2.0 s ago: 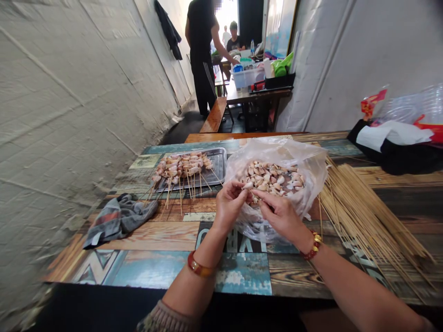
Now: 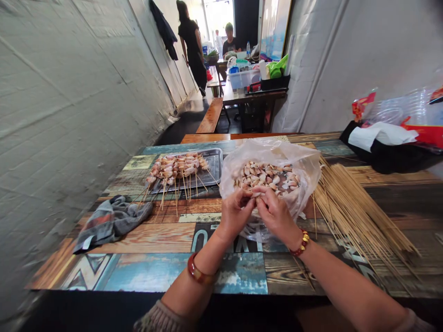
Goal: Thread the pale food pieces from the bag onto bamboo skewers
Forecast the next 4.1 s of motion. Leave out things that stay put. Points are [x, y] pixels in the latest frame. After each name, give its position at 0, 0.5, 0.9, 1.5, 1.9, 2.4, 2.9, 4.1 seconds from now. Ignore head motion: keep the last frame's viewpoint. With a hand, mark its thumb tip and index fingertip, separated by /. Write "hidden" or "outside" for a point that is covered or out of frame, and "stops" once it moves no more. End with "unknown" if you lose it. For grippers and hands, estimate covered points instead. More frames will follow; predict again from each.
bamboo skewer: [281, 238] [276, 231] [274, 234] [278, 241] [270, 237] [286, 220] [288, 219] [270, 225]
pale garlic clove: hidden hidden [245, 190] [250, 193] [243, 192] hidden hidden [239, 181]
left hand: [256, 200]/[254, 198] [249, 191]/[245, 185] [246, 187]/[251, 192] [252, 191]/[259, 197] [243, 188]/[251, 192] [252, 185]/[255, 185] [266, 191]/[271, 190] [240, 181]/[234, 180]
right hand: [258, 199]/[252, 190] [253, 198]/[251, 205] [250, 202]/[248, 212] [251, 204]/[251, 216] [245, 205]/[248, 219] [274, 182]/[265, 188] [277, 180]/[268, 186] [253, 203]/[244, 204]

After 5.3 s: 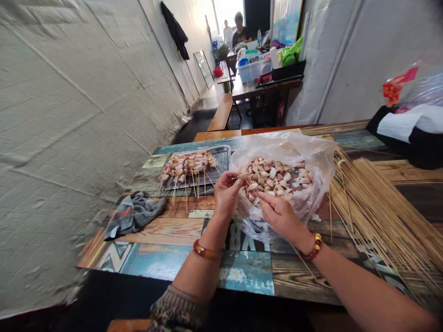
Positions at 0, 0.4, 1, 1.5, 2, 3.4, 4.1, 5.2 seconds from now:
pale garlic clove: [243, 176] [246, 176] [247, 177] [248, 177] [252, 182] [241, 179] [257, 189] hidden
left hand: [246, 178]/[240, 177] [249, 180]/[243, 178] [250, 180]/[245, 180] [249, 179]/[242, 173] [251, 180]/[258, 181] [235, 175]/[247, 175] [254, 183]/[262, 188] [273, 189]/[277, 190]
right hand: [260, 202]/[249, 195] [261, 202]/[250, 199] [261, 200]/[252, 201] [262, 196]/[254, 200] [257, 197]/[254, 204] [257, 204]/[253, 212] [262, 200]/[258, 207] [266, 194]/[259, 199]

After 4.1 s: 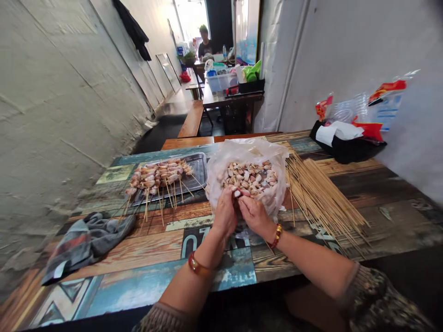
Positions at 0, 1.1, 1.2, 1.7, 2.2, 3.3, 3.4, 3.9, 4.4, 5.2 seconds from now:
bamboo skewer: [256, 226] [259, 224] [259, 224] [267, 227] [275, 229] [272, 225] [274, 223] [276, 222] [276, 226] [266, 224]
left hand: [233, 187]/[240, 191] [250, 191]/[253, 192] [250, 191]/[254, 191] [253, 192]/[256, 190] [251, 196]/[249, 186] [253, 172]/[255, 169] [258, 175]/[262, 172] [262, 175]/[262, 175] [238, 183]/[237, 182] [236, 188]/[230, 192]

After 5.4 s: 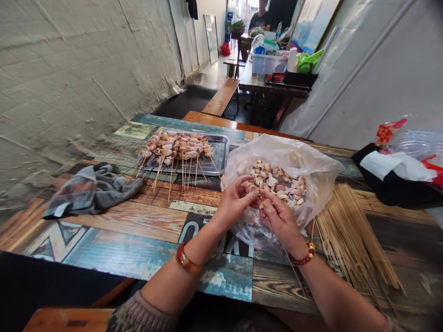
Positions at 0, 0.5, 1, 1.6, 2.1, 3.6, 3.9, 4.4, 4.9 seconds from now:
bamboo skewer: [282, 243] [284, 244] [284, 243] [287, 248] [290, 249] [288, 250] [289, 251] [283, 245] [282, 241]
pale garlic clove: [254, 188] [253, 190] [256, 189] [257, 188] [257, 187] [261, 192] [266, 196] [259, 206] [260, 200]
left hand: [262, 193]/[257, 184] [260, 194]/[261, 184] [262, 192]/[260, 187] [261, 191]/[254, 188] [261, 191]/[254, 188] [259, 200]/[258, 197] [262, 201]/[263, 199] [259, 187]/[263, 192] [259, 191]/[258, 182]
right hand: [264, 203]/[257, 192] [266, 202]/[259, 189] [268, 201]/[261, 187] [263, 205]/[262, 185] [264, 206]/[262, 184] [265, 204]/[263, 192] [266, 200]/[264, 194] [271, 200]/[263, 186] [266, 199]/[265, 193]

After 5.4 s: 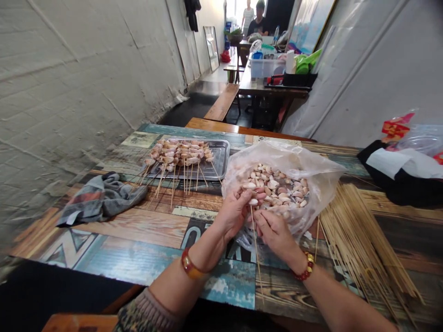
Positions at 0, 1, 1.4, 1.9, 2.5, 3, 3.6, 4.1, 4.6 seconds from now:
bamboo skewer: [257, 254] [275, 249] [270, 248] [269, 246] [270, 248] [270, 250] [269, 252] [271, 247] [275, 245]
pale garlic clove: [253, 202] [253, 206] [252, 208] [250, 209] [252, 211] [251, 213] [251, 212] [255, 207] [259, 203]
pale garlic clove: [250, 186] [261, 202] [240, 183] [239, 184] [242, 185] [241, 187] [240, 187] [251, 194] [253, 190]
left hand: [253, 188]/[256, 186] [260, 196]/[268, 200] [251, 189]/[254, 191] [240, 180]/[246, 179] [244, 183]/[247, 186] [244, 185]/[245, 187] [238, 182]/[245, 183] [249, 188]/[256, 191] [261, 193]/[263, 196]

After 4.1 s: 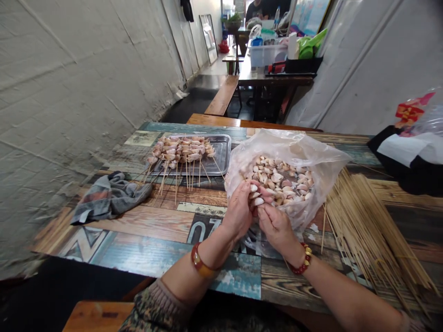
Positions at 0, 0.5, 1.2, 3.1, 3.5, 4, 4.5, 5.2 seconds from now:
bamboo skewer: [276, 240] [279, 238] [273, 230] [304, 230] [309, 225] [312, 226] [316, 226] [295, 230]
pale garlic clove: [253, 188] [256, 184] [253, 179] hidden hidden hidden hidden hidden
left hand: [252, 182]/[259, 185] [264, 186]/[266, 189] [260, 182]/[267, 190] [266, 205]/[276, 204] [253, 186]/[257, 183] [290, 196]/[289, 196] [286, 191]/[286, 192] [261, 185]/[264, 185]
right hand: [260, 209]/[260, 223] [263, 205]/[259, 217] [290, 191]/[277, 190] [288, 184]/[283, 184] [308, 175]/[297, 178] unknown

